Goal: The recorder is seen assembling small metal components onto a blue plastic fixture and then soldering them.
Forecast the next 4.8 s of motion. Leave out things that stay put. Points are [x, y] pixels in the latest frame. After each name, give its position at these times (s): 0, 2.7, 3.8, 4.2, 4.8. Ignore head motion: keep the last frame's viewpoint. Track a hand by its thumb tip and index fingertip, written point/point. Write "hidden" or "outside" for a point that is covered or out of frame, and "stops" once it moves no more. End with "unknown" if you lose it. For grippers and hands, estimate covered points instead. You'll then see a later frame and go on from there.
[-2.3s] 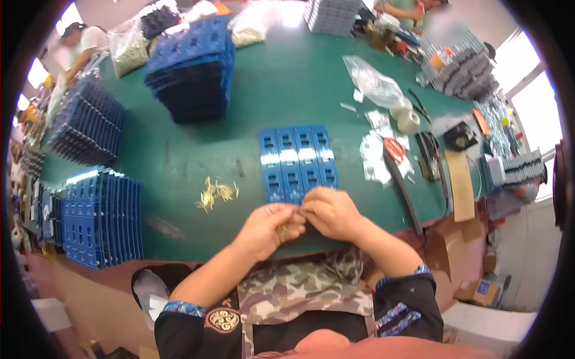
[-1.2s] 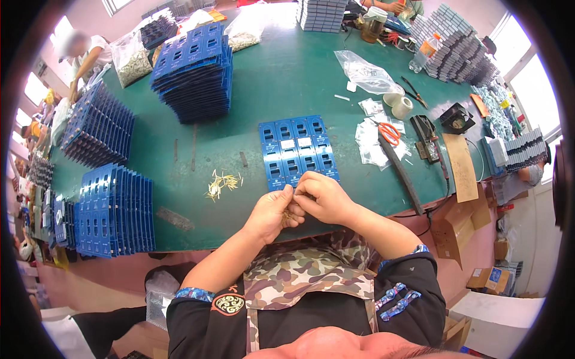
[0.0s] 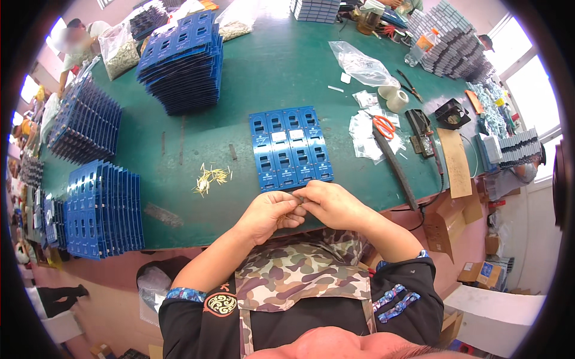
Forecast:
left hand: [293, 200]/[300, 204] [289, 198]/[292, 202] [281, 199]/[283, 201] [276, 193]/[277, 196] [260, 179]/[263, 177]

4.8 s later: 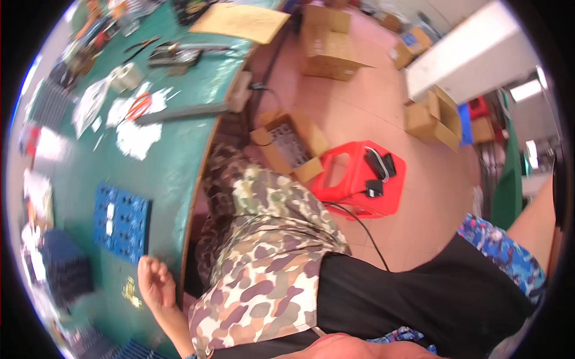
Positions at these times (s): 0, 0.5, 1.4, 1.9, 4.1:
left hand: [145, 264]/[146, 259] [155, 259]/[162, 258] [175, 249]/[183, 248] [157, 253]/[162, 247] [151, 255]/[164, 251]
right hand: [503, 159]/[492, 127] [149, 122]/[134, 104] [172, 250]/[164, 249] [138, 200]/[140, 199] [144, 212]/[142, 211]

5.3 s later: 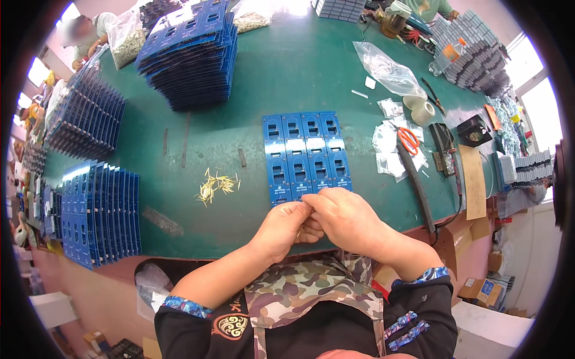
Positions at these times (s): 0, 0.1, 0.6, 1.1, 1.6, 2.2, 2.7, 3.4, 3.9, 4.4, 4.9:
left hand: [308, 201]/[322, 216] [310, 204]/[323, 217] [308, 207]/[317, 215] [304, 203]/[315, 211] [306, 211]/[316, 209] [310, 216]/[319, 217] [306, 208]/[316, 209] [307, 210]/[313, 214] [302, 209]/[312, 206] [301, 204]/[306, 210] [301, 196]/[309, 205]
right hand: [319, 219]/[309, 198] [322, 216]/[313, 198] [330, 167]/[330, 167] [325, 168]/[329, 167] [331, 173]/[329, 168] [320, 214]/[314, 206] [337, 163]/[340, 163] [329, 170]/[331, 168] [338, 176]/[329, 169] [337, 179]/[326, 169] [313, 219]/[312, 207]

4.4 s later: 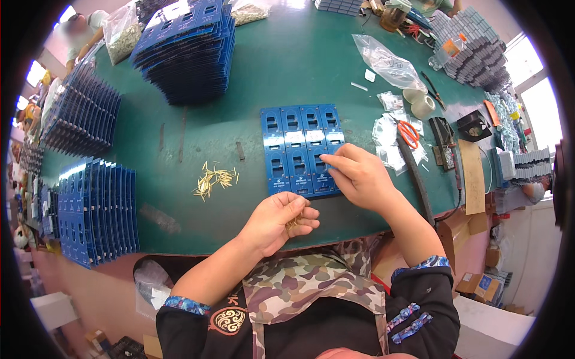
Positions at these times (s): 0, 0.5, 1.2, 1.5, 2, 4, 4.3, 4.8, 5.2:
handful of small brass pins: [293, 223] [300, 220] [301, 226] [297, 229] [297, 224] [306, 220] stops
left hand: [300, 198]/[306, 204] [301, 190]/[309, 199] [306, 206]/[315, 207] [305, 202]/[314, 211] [298, 192]/[313, 206] [288, 179]/[326, 196] [289, 179]/[327, 197] [288, 179]/[328, 196] [289, 178]/[331, 196]
right hand: [337, 172]/[326, 162] [313, 213]/[312, 201] [334, 156]/[333, 154] [327, 156]/[329, 154] [328, 159]/[329, 155] [310, 209]/[313, 201] [312, 211]/[319, 205] [316, 214]/[314, 207] [318, 217]/[316, 209]

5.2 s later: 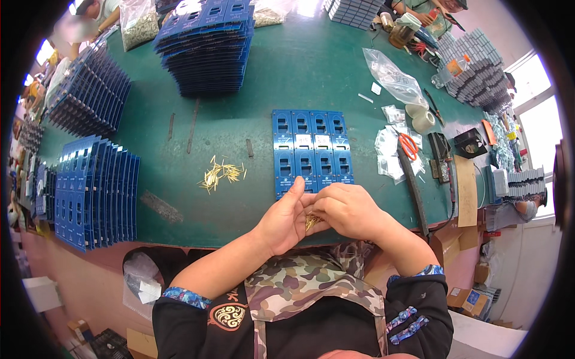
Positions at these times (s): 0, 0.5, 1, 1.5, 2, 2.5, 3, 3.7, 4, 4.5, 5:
left hand: [296, 178]/[334, 197] [287, 174]/[329, 192] [296, 180]/[332, 198] [306, 184]/[331, 195] [326, 199]/[330, 202] [326, 207]/[329, 209] [324, 211]/[329, 205] [321, 210]/[325, 204] [319, 208]/[325, 206] [312, 203]/[323, 205] [312, 195]/[323, 208]
right hand: [320, 217]/[319, 209] [317, 221]/[314, 214] [320, 226]/[315, 220] [326, 207]/[328, 202] [330, 191]/[333, 190] [335, 202]/[335, 201] [354, 170]/[355, 171] [351, 174]/[355, 174] [350, 176]/[353, 174] [352, 183]/[350, 175] [336, 198]/[333, 187]

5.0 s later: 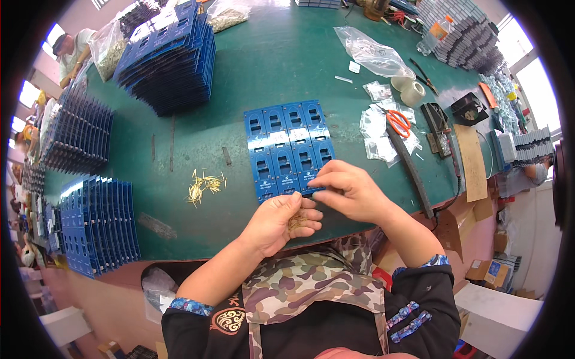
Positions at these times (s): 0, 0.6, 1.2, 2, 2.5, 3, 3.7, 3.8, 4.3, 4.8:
left hand: [296, 193]/[312, 204] [295, 187]/[316, 206] [306, 199]/[316, 207] [309, 203]/[317, 206] [306, 204]/[316, 202] [302, 204]/[315, 201] [299, 190]/[312, 194] [298, 192]/[313, 194] [309, 205]/[315, 201] [308, 204]/[315, 202]
right hand: [321, 193]/[316, 182] [313, 192]/[316, 192] [320, 198]/[321, 197] [339, 160]/[342, 159] [337, 165]/[339, 163] [342, 172]/[339, 166] [307, 210]/[312, 203] [310, 206]/[314, 202] [336, 152]/[339, 152] [332, 155]/[336, 153]

